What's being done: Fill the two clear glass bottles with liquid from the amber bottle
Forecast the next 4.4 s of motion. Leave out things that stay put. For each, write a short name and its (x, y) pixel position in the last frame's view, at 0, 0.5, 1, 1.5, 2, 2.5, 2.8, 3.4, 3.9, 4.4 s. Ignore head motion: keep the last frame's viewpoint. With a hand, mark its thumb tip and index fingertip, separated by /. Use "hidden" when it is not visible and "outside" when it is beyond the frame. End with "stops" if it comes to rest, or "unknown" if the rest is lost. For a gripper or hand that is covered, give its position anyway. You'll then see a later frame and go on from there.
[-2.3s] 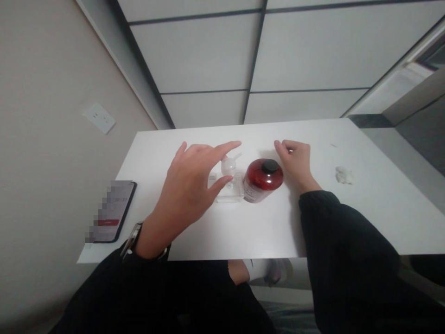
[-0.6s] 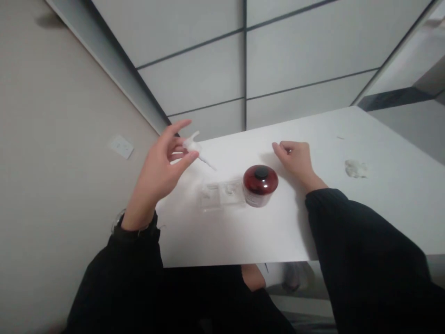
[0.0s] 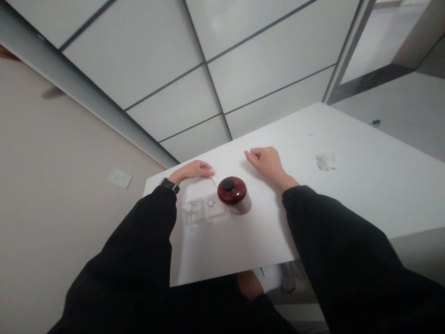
white pump dispenser with tube: (189, 211) (184, 210) (177, 200) (173, 200) (172, 199) (173, 200) (173, 199) (162, 196) (196, 181) hidden
left hand: (215, 174)/(213, 170) (186, 220)/(188, 201) (179, 203)/(173, 189) (176, 203)/(164, 186) (176, 203)/(163, 186) (178, 204)/(164, 186) (177, 204)/(164, 187) (164, 196)/(154, 185) (196, 172)/(195, 171) (231, 191)/(239, 183)
right hand: (247, 153)/(260, 161) (246, 156)/(261, 164) (246, 156)/(261, 164) (246, 157)/(260, 165) (246, 157)/(260, 165) (246, 157)/(260, 165) (246, 157)/(261, 164) (245, 157)/(260, 164) (246, 155)/(259, 162) (240, 155)/(239, 167)

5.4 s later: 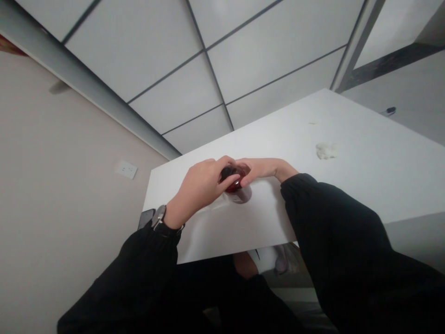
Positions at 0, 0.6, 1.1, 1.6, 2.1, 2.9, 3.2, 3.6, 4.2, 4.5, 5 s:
clear square glass bottle: (195, 201) (195, 201) (195, 201) (195, 201) (195, 201) (199, 207) (193, 215) (183, 225) (175, 228) stops
amber bottle: (237, 183) (238, 182) (235, 184) (235, 182) (233, 183) (252, 203) (243, 211) (228, 218) (223, 218) stops
black bottle cap: (227, 173) (230, 174) (225, 139) (235, 155) (237, 165) stops
left hand: (234, 178)/(232, 170) (239, 175)/(229, 170) (228, 146)/(228, 140) (235, 161)/(239, 156) (219, 167)/(221, 156) (205, 214)/(191, 195) (199, 226)/(188, 205) (188, 243)/(179, 209) (185, 243)/(176, 202) (184, 242)/(177, 200) (185, 242)/(180, 197)
right hand: (239, 189)/(217, 176) (239, 190)/(219, 178) (241, 190)/(217, 177) (242, 190)/(217, 178) (243, 192)/(219, 181) (249, 214)/(242, 182) (232, 228)/(238, 196) (221, 241)/(227, 202) (220, 241)/(217, 203) (220, 242)/(216, 204) unknown

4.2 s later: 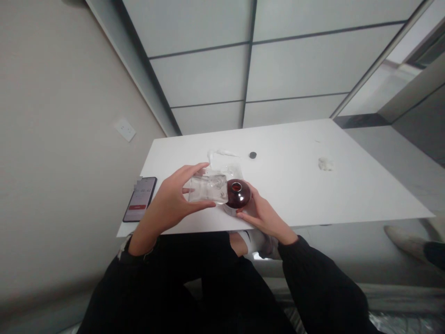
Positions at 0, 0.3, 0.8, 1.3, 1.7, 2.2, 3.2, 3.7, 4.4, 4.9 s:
clear square glass bottle: (207, 188) (208, 189) (210, 187) (212, 187) (213, 186) (213, 186) (216, 186) (217, 186) stops
left hand: (218, 203)/(210, 166) (218, 201)/(213, 163) (218, 201)/(216, 162) (216, 200)/(217, 161) (216, 200)/(219, 160) (218, 196)/(222, 158) (220, 198)/(226, 160) (219, 196)/(227, 160) stops

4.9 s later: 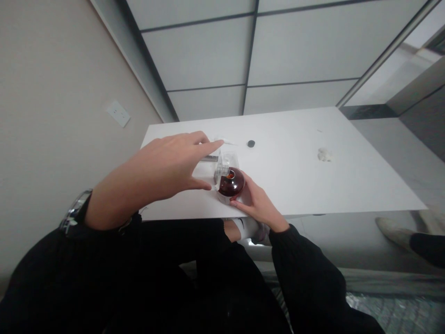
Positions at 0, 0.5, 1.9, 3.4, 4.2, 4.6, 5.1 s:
left hand: (210, 181)/(220, 146) (209, 182)/(222, 146) (206, 181)/(215, 153) (207, 181)/(216, 153) stops

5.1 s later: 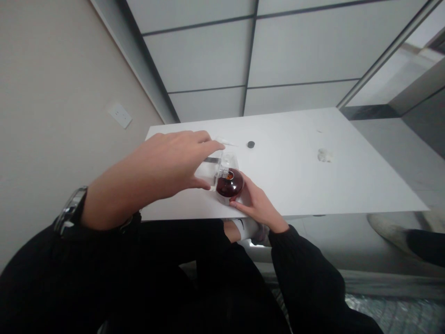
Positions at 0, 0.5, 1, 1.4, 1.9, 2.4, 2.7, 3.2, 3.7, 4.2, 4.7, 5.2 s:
left hand: (207, 180)/(220, 154) (209, 181)/(220, 155) (210, 179)/(221, 157) (207, 179)/(221, 157) (207, 180)/(221, 158) (205, 180)/(221, 159) (205, 181)/(221, 158) (208, 179)/(222, 161) stops

